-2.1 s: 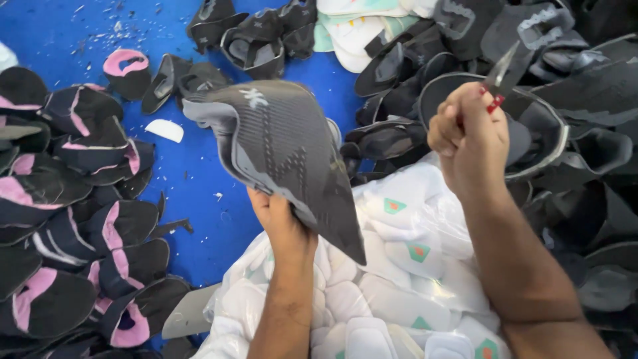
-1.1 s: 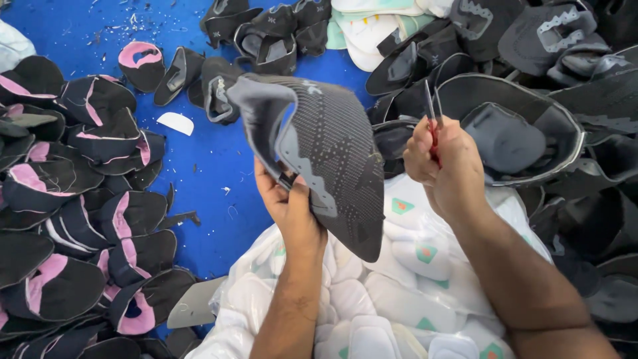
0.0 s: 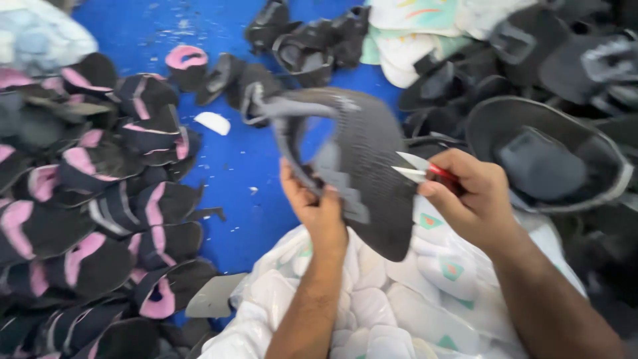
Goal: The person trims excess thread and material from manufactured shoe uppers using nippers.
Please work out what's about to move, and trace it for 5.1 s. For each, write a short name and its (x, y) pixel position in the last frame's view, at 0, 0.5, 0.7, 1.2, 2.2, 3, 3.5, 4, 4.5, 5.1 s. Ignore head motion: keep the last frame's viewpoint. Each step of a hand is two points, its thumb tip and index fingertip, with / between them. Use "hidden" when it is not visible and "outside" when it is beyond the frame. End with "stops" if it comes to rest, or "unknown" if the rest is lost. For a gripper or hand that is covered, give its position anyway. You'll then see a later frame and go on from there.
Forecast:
black and grey knit shoe upper: (344, 165) (356, 168) (349, 165) (347, 166) (384, 167) (387, 164) (391, 155) (370, 156) (345, 160) (324, 155)
red-handled thread nippers: (427, 173) (430, 171) (497, 136) (504, 134) (471, 142) (483, 140) (425, 177) (457, 148) (427, 163) (441, 156)
left hand: (327, 186)/(282, 161) (338, 181)/(290, 155) (334, 181)/(285, 159) (333, 183)/(284, 161) (342, 190)/(352, 172) (341, 188)/(349, 165) (390, 198)/(405, 182) (343, 187)/(372, 168) (332, 188)/(346, 204) (358, 190)/(336, 145)
right hand: (422, 185)/(431, 179) (432, 185)/(437, 180) (524, 155)/(495, 165) (525, 148)/(492, 156) (447, 153)/(428, 141) (456, 150)/(436, 138) (418, 180)/(382, 177) (428, 159)/(427, 126) (402, 180)/(393, 154) (410, 172)/(414, 160)

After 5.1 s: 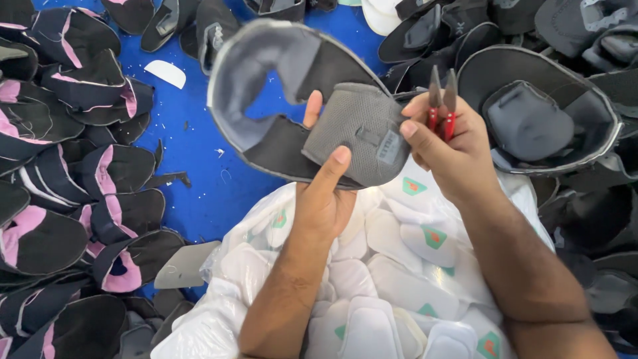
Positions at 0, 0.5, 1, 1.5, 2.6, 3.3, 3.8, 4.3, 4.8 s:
black and grey knit shoe upper: (304, 108) (252, 101) (285, 97) (275, 95) (293, 100) (274, 95) (278, 94) (291, 98) (238, 104)
red-handled thread nippers: (442, 110) (414, 129) (387, 147) (393, 149) (418, 116) (407, 126) (432, 103) (408, 116) (381, 144)
left hand: (343, 150)/(318, 96) (328, 152)/(286, 102) (345, 164)/(320, 110) (336, 167)/(314, 111) (330, 174)/(319, 109) (335, 176)/(313, 110) (336, 177)/(313, 111) (342, 177)/(320, 111) (318, 156)/(274, 108)
right hand: (404, 129)/(409, 115) (440, 126)/(420, 143) (378, 161)/(403, 149) (386, 168)/(405, 152) (409, 134)/(420, 143) (400, 138)/(414, 147) (427, 116)/(427, 135) (402, 132)/(407, 143) (370, 162)/(392, 141)

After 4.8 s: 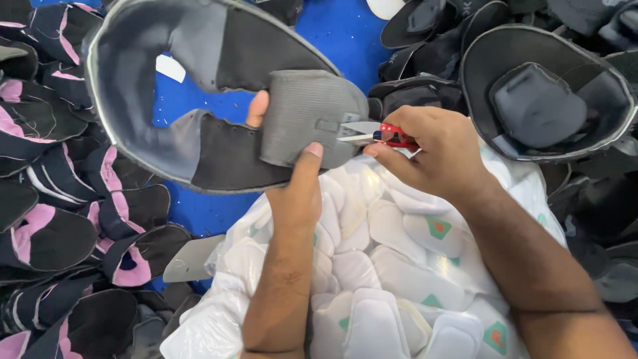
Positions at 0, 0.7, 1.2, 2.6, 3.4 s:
black and grey knit shoe upper: (229, 100) (244, 100) (226, 114) (248, 92) (282, 91)
red-handled thread nippers: (379, 135) (386, 129) (383, 131) (447, 90) (376, 140)
left hand: (314, 149)/(266, 102) (331, 154)/(279, 102) (315, 150)/(256, 105) (329, 154)/(280, 99) (324, 148)/(293, 98)
right hand: (368, 153)/(391, 131) (376, 143)/(396, 138) (372, 147)/(398, 138) (458, 79)/(439, 90) (370, 156)/(389, 130)

